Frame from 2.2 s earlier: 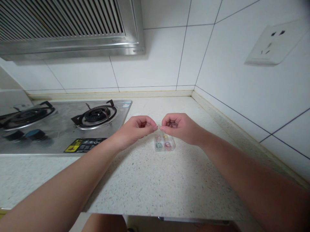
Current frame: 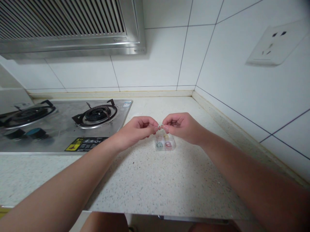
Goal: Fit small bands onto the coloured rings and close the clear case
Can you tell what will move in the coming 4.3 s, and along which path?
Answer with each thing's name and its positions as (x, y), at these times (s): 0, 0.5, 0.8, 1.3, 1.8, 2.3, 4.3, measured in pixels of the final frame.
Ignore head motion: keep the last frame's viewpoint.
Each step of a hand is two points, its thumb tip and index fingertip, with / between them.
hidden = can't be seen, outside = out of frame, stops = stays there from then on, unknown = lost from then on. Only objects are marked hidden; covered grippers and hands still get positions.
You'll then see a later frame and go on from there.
small green ring: (161, 127) (160, 138) (161, 143) (160, 144) (160, 145) (159, 145) hidden
left hand: (160, 129)/(158, 130) (153, 124)/(152, 126) (152, 123)/(151, 126) (153, 126)/(153, 127) (153, 127)/(153, 129) (154, 129)/(154, 130) (154, 131)/(155, 133)
right hand: (162, 128)/(162, 129) (163, 141)/(162, 141) (167, 144)/(165, 146) (165, 141)/(161, 141) (168, 144)/(172, 146) (168, 146)/(163, 149) unknown

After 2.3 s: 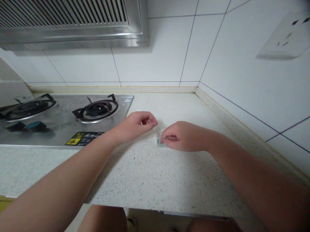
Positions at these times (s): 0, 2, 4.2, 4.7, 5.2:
left hand: (156, 125)/(156, 127) (155, 127)/(156, 129) (154, 129)/(156, 130) (152, 128)/(153, 129) (151, 128)/(154, 128)

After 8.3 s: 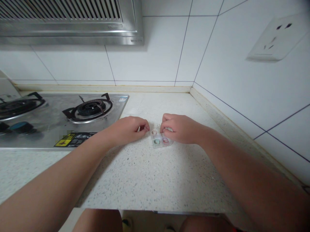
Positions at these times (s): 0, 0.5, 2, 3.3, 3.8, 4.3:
left hand: (145, 131)/(148, 132) (145, 131)/(148, 132) (145, 131)/(147, 133) (146, 132)/(147, 133) (120, 115)/(121, 115) (122, 127)/(122, 128)
right hand: (165, 131)/(164, 134) (165, 130)/(165, 134) (167, 136)/(169, 142) (164, 136)/(171, 141) (167, 121)/(164, 123) (168, 120)/(167, 122)

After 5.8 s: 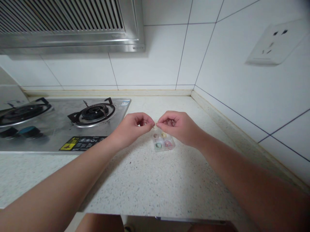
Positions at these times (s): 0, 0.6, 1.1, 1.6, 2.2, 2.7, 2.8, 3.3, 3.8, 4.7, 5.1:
small yellow ring: (155, 126) (157, 124) (157, 124) (163, 130) (163, 135) stops
small pink ring: (130, 131) (130, 131) (130, 131) (130, 131) (130, 131) (130, 131) (130, 131) (130, 131) (130, 130) (147, 131) (155, 130)
left hand: (154, 124)/(153, 126) (155, 125)/(154, 128) (156, 123)/(154, 128) (154, 123)/(153, 127) (154, 126)/(155, 129) (149, 122)/(148, 125) (143, 118)/(142, 120) (129, 122)/(128, 123) (130, 129)/(129, 130) (149, 127)/(147, 131) (157, 130)/(155, 134)
right hand: (157, 126)/(158, 126) (159, 123)/(160, 125) (159, 125)/(159, 126) (166, 129)/(165, 130) (167, 131)/(167, 133) (167, 125)/(172, 130) (167, 123)/(172, 128) (170, 121)/(174, 125) (169, 122)/(173, 126) (165, 126)/(163, 125) (159, 132)/(157, 132)

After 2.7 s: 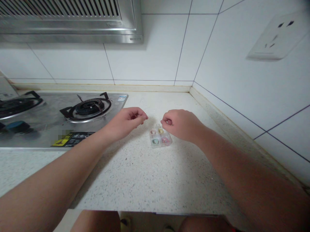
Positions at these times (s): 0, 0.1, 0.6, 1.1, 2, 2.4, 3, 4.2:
small pink ring: hidden hidden (126, 127) (127, 126) (144, 127) (152, 126) (154, 120) (156, 120)
left hand: (146, 117)/(145, 120) (140, 113)/(139, 116) (126, 118)/(124, 119) (127, 125)/(126, 126) (146, 123)/(144, 127) (154, 126)/(152, 130) (152, 121)/(152, 122) (154, 121)/(153, 123)
right hand: (164, 122)/(169, 126) (164, 119)/(170, 124) (167, 117)/(171, 121) (167, 118)/(171, 122) (163, 122)/(161, 121) (156, 128)/(155, 128) (157, 121)/(158, 120) (158, 121)/(156, 123)

